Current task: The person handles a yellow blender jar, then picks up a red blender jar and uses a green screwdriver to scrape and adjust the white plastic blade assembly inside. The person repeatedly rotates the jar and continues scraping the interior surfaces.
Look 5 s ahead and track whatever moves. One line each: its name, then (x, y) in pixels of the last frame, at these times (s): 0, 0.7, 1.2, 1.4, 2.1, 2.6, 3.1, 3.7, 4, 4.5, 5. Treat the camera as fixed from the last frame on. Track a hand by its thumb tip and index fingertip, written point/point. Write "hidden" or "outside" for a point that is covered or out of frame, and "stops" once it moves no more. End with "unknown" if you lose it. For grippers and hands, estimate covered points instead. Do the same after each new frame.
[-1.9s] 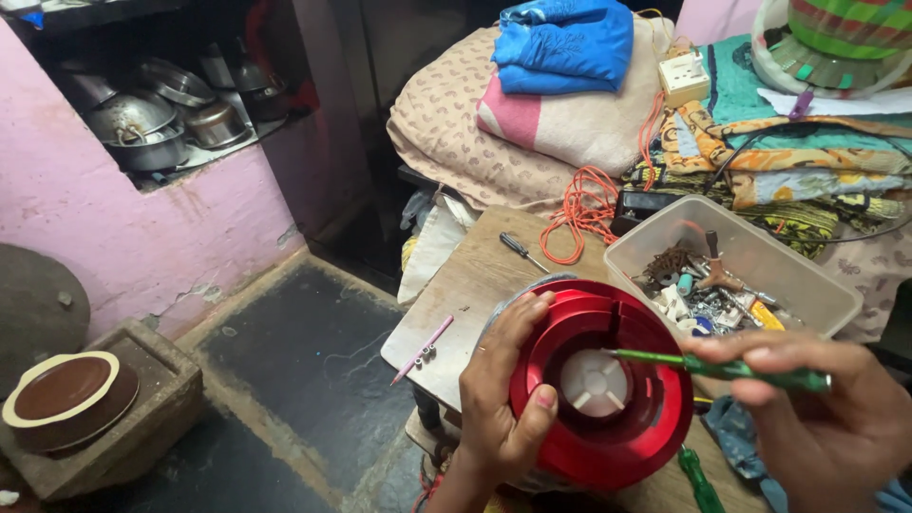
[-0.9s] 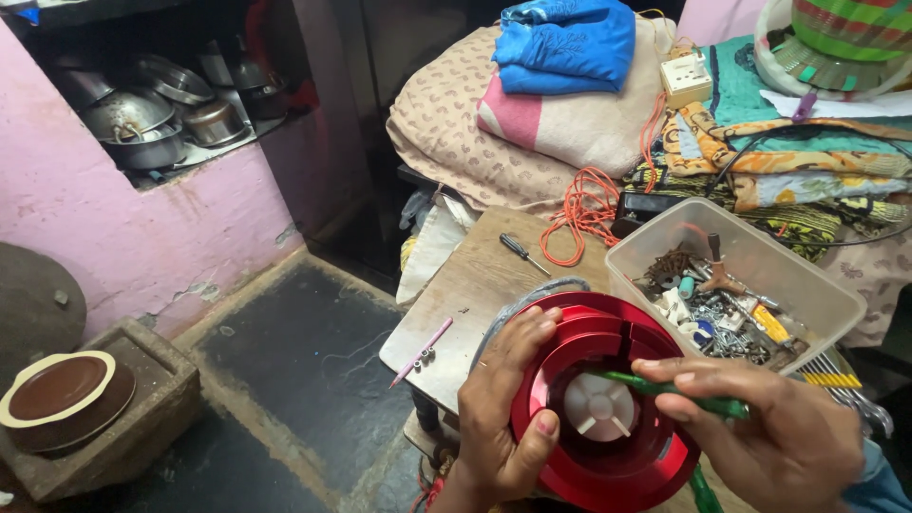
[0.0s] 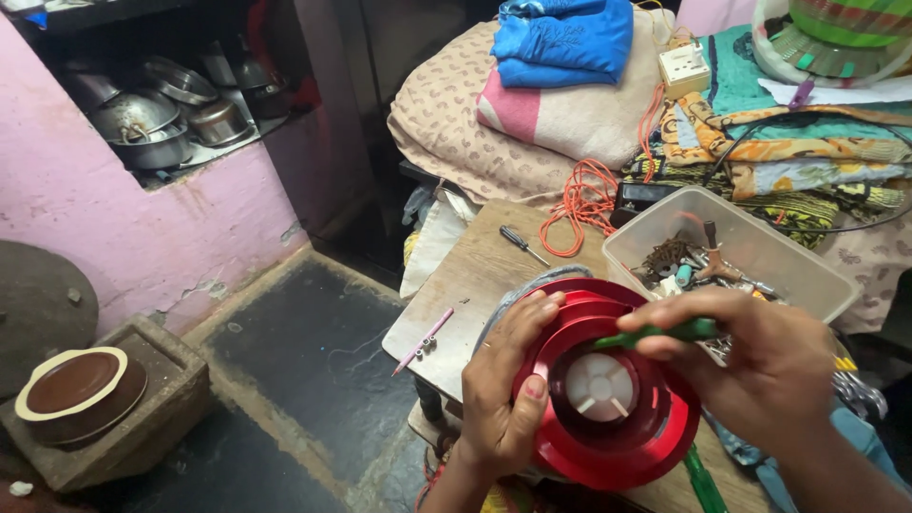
red blender jar with white blade assembly: (603, 385) (673, 400) (726, 418) (732, 424) (747, 445) (742, 455) (702, 426) (697, 434) (687, 431) (667, 430) (666, 430)
green screwdriver: (641, 338) (774, 440) (837, 474) (849, 478) (893, 498) (839, 438) (757, 395) (696, 395) (696, 386) (668, 363) (656, 379)
left hand: (539, 374)/(548, 305) (626, 376)/(660, 310) (707, 387)/(741, 323) (704, 369)/(747, 318) (719, 364)/(764, 332) (707, 366)/(756, 338) (663, 347)/(705, 319) (656, 356)/(699, 333) (653, 353)/(691, 332) (623, 347)/(650, 320) (622, 348)/(646, 333)
right hand: (646, 346)/(661, 314) (816, 474)/(842, 452) (872, 512)/(894, 489) outside/(909, 489) outside (832, 434)/outside (761, 400)/(823, 377) (690, 409)/(701, 373) (687, 397)/(699, 362) (653, 365)/(664, 314) (648, 377)/(649, 324)

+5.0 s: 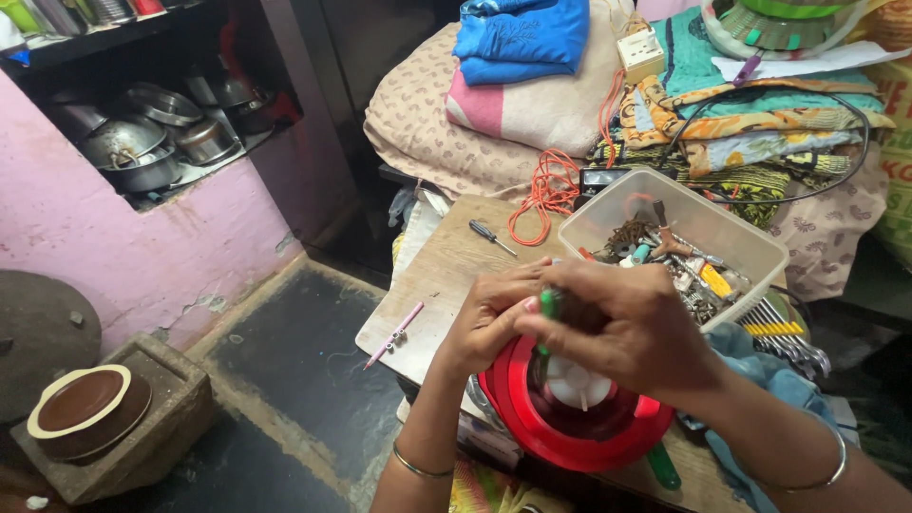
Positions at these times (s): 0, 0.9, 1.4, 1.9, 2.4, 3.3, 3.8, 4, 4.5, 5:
red blender jar with white blade assembly: (576, 378) (575, 375) (581, 374) (581, 371) (583, 365) (595, 369) (592, 374) (589, 376) (576, 380) (576, 384)
green screwdriver: (546, 328) (545, 320) (567, 317) (634, 456) (599, 456) (580, 443) (651, 432) (655, 365) (616, 341) (591, 331)
left hand: (533, 308)/(559, 294) (534, 304)/(560, 290) (539, 308)/(571, 286) (541, 311)/(583, 289) (546, 303)/(586, 282) (558, 309)/(598, 287) (557, 315)/(600, 289) (557, 314)/(599, 288) (541, 318)/(584, 294) (542, 321)/(585, 295)
right hand: (537, 327)/(540, 282) (530, 328)/(544, 289) (562, 325)/(561, 298) (625, 481)/(657, 439) (617, 488)/(633, 454) (600, 460)/(609, 457) (662, 464)/(682, 421) (653, 372)/(673, 343) (608, 350)/(623, 327) (593, 339)/(586, 324)

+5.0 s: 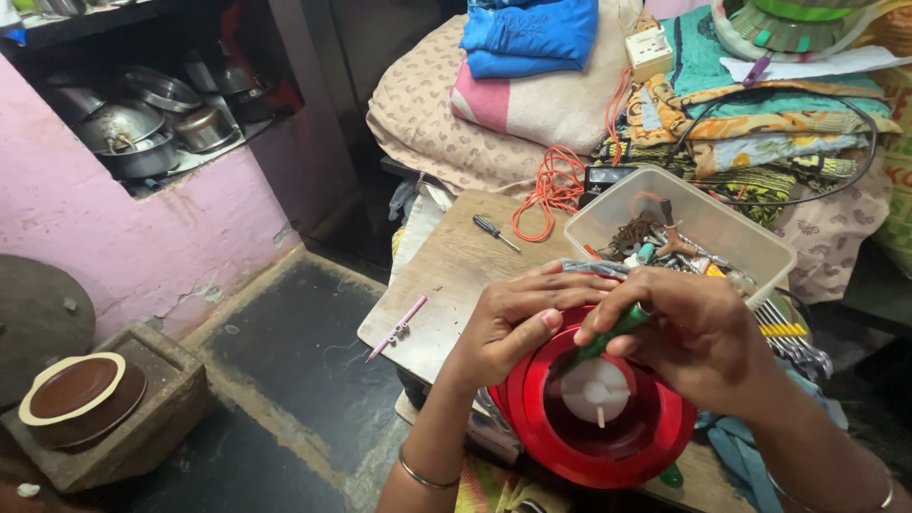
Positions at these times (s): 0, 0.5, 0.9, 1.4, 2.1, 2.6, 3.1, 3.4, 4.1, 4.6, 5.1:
red blender jar with white blade assembly: (593, 388) (596, 381) (572, 379) (579, 391) (574, 381) (580, 381) (570, 368) (567, 363) (574, 363) (569, 354) (558, 349)
green screwdriver: (608, 333) (621, 340) (568, 332) (565, 331) (533, 333) (538, 336) (534, 310) (528, 309) (529, 318) (546, 298) (631, 308)
left hand: (558, 323)/(602, 296) (560, 316)/(603, 294) (523, 318)/(562, 293) (535, 327)/(561, 316) (524, 312)/(522, 331) (521, 313)/(527, 331) (512, 304)/(531, 306) (511, 295)/(518, 309) (519, 294)/(529, 314) (515, 287)/(541, 281) (504, 293)/(537, 265)
right hand: (610, 342)/(603, 327) (631, 344)/(631, 328) (568, 342)/(562, 328) (582, 334)/(561, 322) (546, 337)/(534, 321) (547, 340)/(532, 329) (552, 304)/(531, 297) (543, 306)/(526, 293) (543, 306)/(522, 297) (566, 294)/(548, 279) (642, 314)/(655, 286)

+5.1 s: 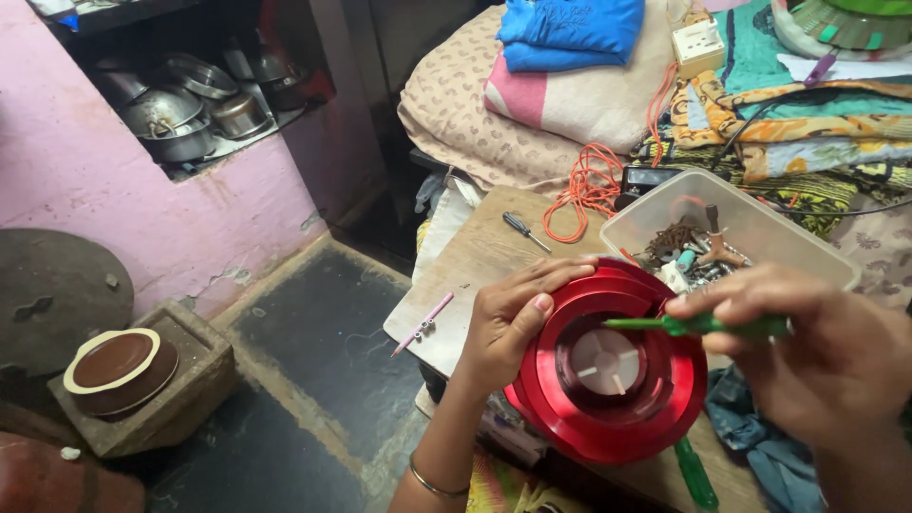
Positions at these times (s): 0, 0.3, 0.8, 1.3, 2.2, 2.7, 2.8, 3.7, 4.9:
red blender jar with white blade assembly: (604, 362) (601, 361) (606, 371) (626, 390) (626, 378) (625, 372) (632, 374) (660, 388) (679, 400)
green screwdriver: (694, 325) (674, 328) (654, 334) (642, 338) (667, 320) (666, 318) (685, 313) (773, 416) (770, 395)
left hand: (548, 298)/(584, 269) (541, 300)/(575, 269) (550, 309)/(590, 279) (572, 324)/(611, 291) (569, 312)/(606, 282) (574, 307)/(606, 273) (577, 307)/(610, 272) (602, 343)/(628, 295) (625, 360)/(662, 313)
right hand: (707, 332)/(726, 302) (665, 331)/(686, 312) (662, 339)/(667, 327) (661, 337)/(666, 315) (669, 324)/(673, 305) (671, 319)/(680, 299) (693, 312)/(704, 294) (779, 425)/(819, 417) (775, 398)/(792, 382)

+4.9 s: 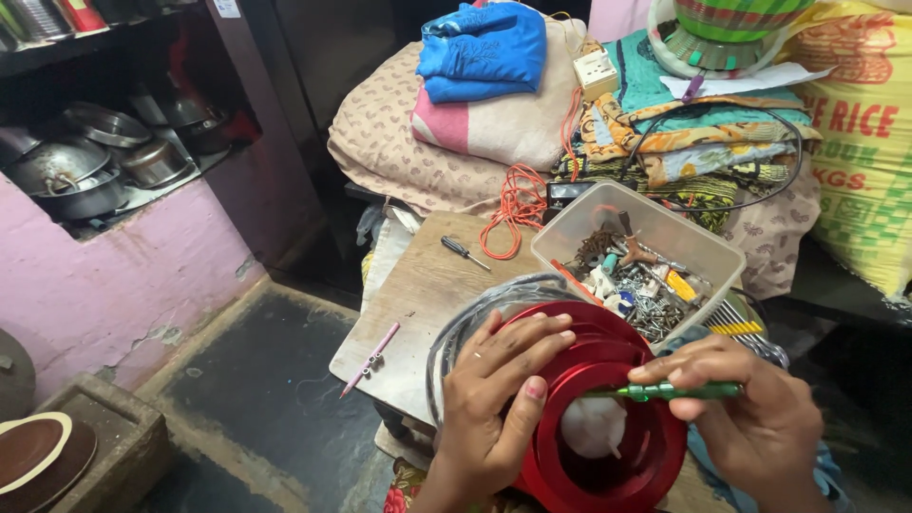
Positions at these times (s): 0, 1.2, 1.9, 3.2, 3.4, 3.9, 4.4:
red blender jar with white blade assembly: (587, 410) (585, 400) (597, 410) (599, 380) (605, 384) (599, 380) (605, 386)
green screwdriver: (665, 392) (699, 424) (701, 403) (673, 375) (678, 358) (661, 350) (701, 360)
left hand: (538, 381)/(565, 333) (542, 370)/(557, 323) (558, 378)/(576, 331) (584, 372)/(595, 313) (596, 374)/(607, 316) (576, 367)/(591, 311) (593, 378)/(609, 322)
right hand: (669, 394)/(680, 377) (705, 429)/(732, 413) (714, 410)/(723, 397) (686, 389)/(676, 368) (688, 371)/(669, 341) (693, 349)/(654, 321) (707, 355)/(717, 338)

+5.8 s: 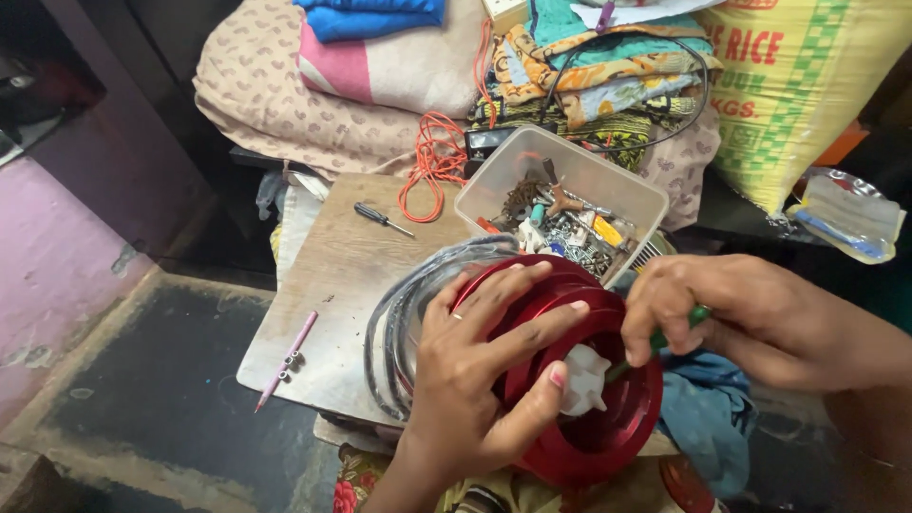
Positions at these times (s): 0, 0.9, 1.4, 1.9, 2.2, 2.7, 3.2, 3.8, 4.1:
red blender jar with white blade assembly: (561, 372) (555, 377) (555, 380) (567, 381) (565, 375) (565, 372) (562, 385) (542, 382) (534, 386)
green screwdriver: (656, 343) (661, 366) (667, 378) (709, 400) (724, 395) (712, 368) (667, 376) (659, 389) (651, 422)
left hand: (556, 375)/(576, 305) (545, 383)/(560, 313) (547, 381)/(564, 311) (561, 385)/(581, 316) (554, 379)/(570, 312) (550, 376)/(567, 308) (552, 393)/(570, 321) (531, 385)/(546, 315) (520, 393)/(539, 321)
right hand: (677, 339)/(696, 331) (675, 362)/(709, 364) (697, 380)/(732, 378) (845, 394)/(859, 406) (850, 395)/(861, 394) (775, 366)/(807, 362) (690, 380)/(725, 374) (687, 397)/(729, 384) (680, 440)/(727, 425)

